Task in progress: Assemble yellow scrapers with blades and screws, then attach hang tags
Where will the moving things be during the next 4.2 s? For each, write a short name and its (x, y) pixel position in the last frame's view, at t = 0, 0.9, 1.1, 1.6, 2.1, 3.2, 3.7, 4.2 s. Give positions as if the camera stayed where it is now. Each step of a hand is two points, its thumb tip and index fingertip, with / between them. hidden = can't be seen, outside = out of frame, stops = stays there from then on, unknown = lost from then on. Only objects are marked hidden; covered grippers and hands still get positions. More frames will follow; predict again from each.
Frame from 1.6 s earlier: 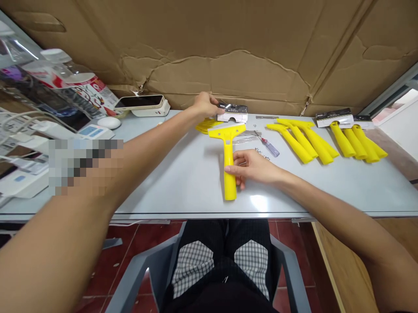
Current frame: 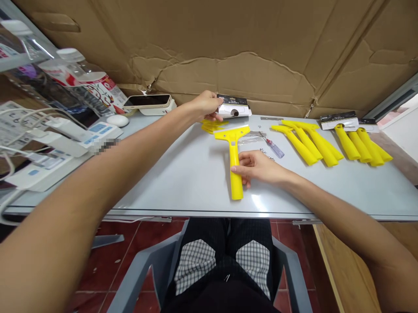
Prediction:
yellow scraper with blade: (234, 163) (246, 144) (257, 131) (266, 122) (256, 132) (243, 141) (221, 180) (234, 165)
black and white hang tag: (233, 108) (218, 125) (231, 154) (240, 159) (234, 153) (235, 155) (231, 153) (223, 141)
left hand: (225, 102)/(220, 103) (216, 128)/(208, 131) (223, 152)/(216, 152) (228, 163)/(232, 159) (231, 161)/(231, 147) (230, 162)/(225, 138) (230, 158)/(227, 136) (225, 148)/(215, 131)
right hand: (223, 174)/(235, 172) (235, 155)/(241, 155) (247, 137)/(255, 140) (254, 127)/(261, 130) (245, 138)/(257, 132) (259, 127)/(266, 127) (235, 146)/(241, 150) (230, 172)/(239, 135)

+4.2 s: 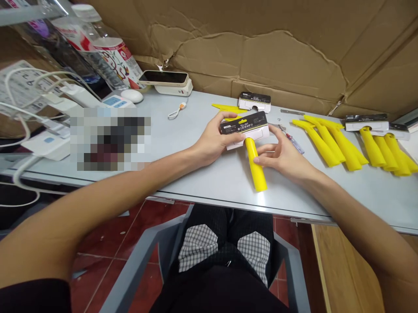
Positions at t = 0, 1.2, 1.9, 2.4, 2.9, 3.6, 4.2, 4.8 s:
yellow scraper with blade: (253, 156) (254, 170) (250, 165) (250, 164) (252, 165) (252, 165) (253, 170) (276, 189)
black and white hang tag: (245, 130) (250, 143) (249, 141) (250, 138) (249, 140) (249, 140) (247, 139) (264, 175)
left hand: (246, 137)/(235, 118) (243, 151)/(249, 146) (241, 145)/(245, 137) (236, 124)/(237, 124) (226, 151)/(231, 147) (229, 164)/(233, 143) (230, 164)/(233, 144) (223, 160)/(225, 148)
right hand: (250, 163)/(259, 126) (263, 151)/(259, 148) (264, 151)/(261, 146) (269, 148)/(265, 148) (268, 155)/(267, 159) (261, 171)/(266, 153) (245, 150)/(249, 148) (277, 194)/(261, 188)

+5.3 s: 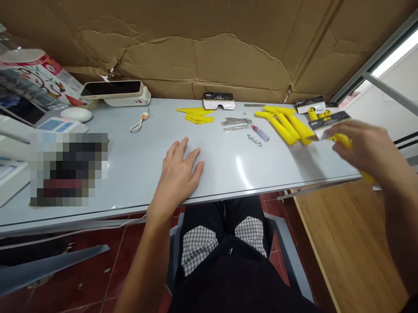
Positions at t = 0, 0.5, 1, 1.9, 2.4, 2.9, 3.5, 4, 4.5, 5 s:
yellow scraper with blade: (346, 143) hidden hidden (323, 122) stops
black and white hang tag: (330, 124) (325, 112) (321, 103) stops
yellow scraper handle: (278, 126) (278, 126) (278, 126) (252, 147) (230, 159) stops
small purple screwdriver: (260, 132) (260, 132) (260, 132) (260, 132) (260, 132) (260, 132) (269, 127) (271, 130) hidden hidden
left hand: (201, 162)/(201, 152) (202, 163)/(201, 152) (202, 162)/(201, 152) (202, 163)/(202, 152) (208, 139)/(207, 132) (176, 92)/(188, 104) (199, 125)/(204, 116) (186, 97)/(199, 103) unknown

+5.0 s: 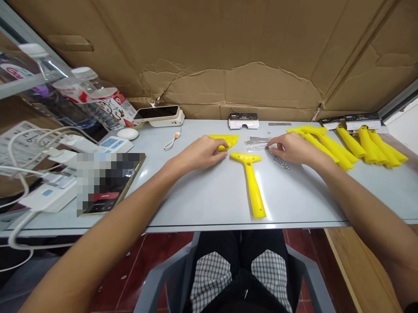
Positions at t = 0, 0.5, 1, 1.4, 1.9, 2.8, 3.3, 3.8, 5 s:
metal scraper blade: hidden hidden (258, 149) (259, 149) (263, 150) (251, 153) (250, 143) (251, 145) (249, 149)
left hand: (225, 153)/(226, 151) (233, 154)/(230, 155) (235, 158)/(234, 157) (235, 157)/(233, 157) (239, 152)/(237, 151) (239, 147)/(241, 151) (242, 147)/(238, 140) (247, 148)/(243, 146) (245, 151)/(239, 143)
right hand: (272, 149)/(267, 148) (270, 150)/(266, 149) (271, 150)/(265, 145) (274, 149)/(265, 144) (273, 146)/(269, 148) (259, 155)/(258, 149) (261, 149)/(266, 147) (263, 149)/(266, 148) (258, 154)/(262, 151)

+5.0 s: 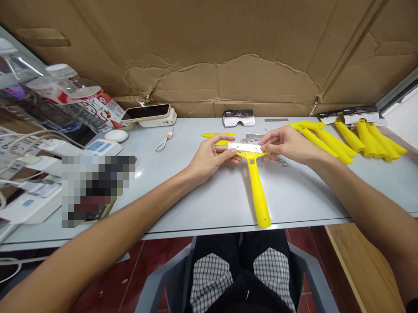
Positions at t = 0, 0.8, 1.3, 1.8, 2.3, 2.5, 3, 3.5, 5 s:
yellow scraper handle: (256, 184) (253, 187) (261, 187) (259, 190) (258, 189) (257, 187) (264, 173) (264, 171) (262, 176)
metal scraper blade: (245, 147) (246, 149) (248, 151) (247, 152) (246, 151) (246, 149) (255, 139) (255, 138) (251, 143)
left hand: (241, 149)/(235, 141) (235, 148)/(236, 143) (238, 153)/(239, 153) (236, 156)/(239, 160) (237, 155)/(237, 159) (235, 153)/(233, 151) (209, 140)/(210, 138) (211, 147)/(209, 148) (228, 137)/(223, 127)
right hand: (254, 152)/(259, 149) (252, 152)/(259, 151) (255, 153)/(259, 149) (253, 154)/(257, 150) (257, 152)/(255, 145) (258, 150)/(257, 143) (265, 141)/(268, 133) (265, 140)/(269, 132) (262, 145)/(264, 137)

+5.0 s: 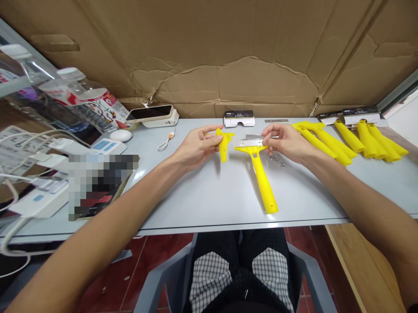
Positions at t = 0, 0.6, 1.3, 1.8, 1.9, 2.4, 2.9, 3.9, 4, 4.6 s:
yellow blade cover plate: (223, 145) (224, 132) (227, 123) (236, 129) (242, 141) (248, 142) (248, 147) stops
left hand: (227, 137)/(223, 127) (227, 143)/(227, 127) (222, 127)/(215, 125) (227, 133)/(225, 128) (230, 133)/(227, 132) (235, 138)/(231, 139) (235, 141)/(234, 143) (236, 150)/(227, 139) (235, 149)/(225, 139) (236, 149)/(237, 154)
right hand: (261, 145)/(263, 137) (262, 145)/(264, 136) (261, 145)/(264, 136) (259, 146)/(263, 137) (258, 146)/(262, 138) (256, 147)/(262, 138) (260, 148)/(262, 138) (254, 144)/(259, 142) (254, 139)/(258, 141) (257, 146)/(259, 135)

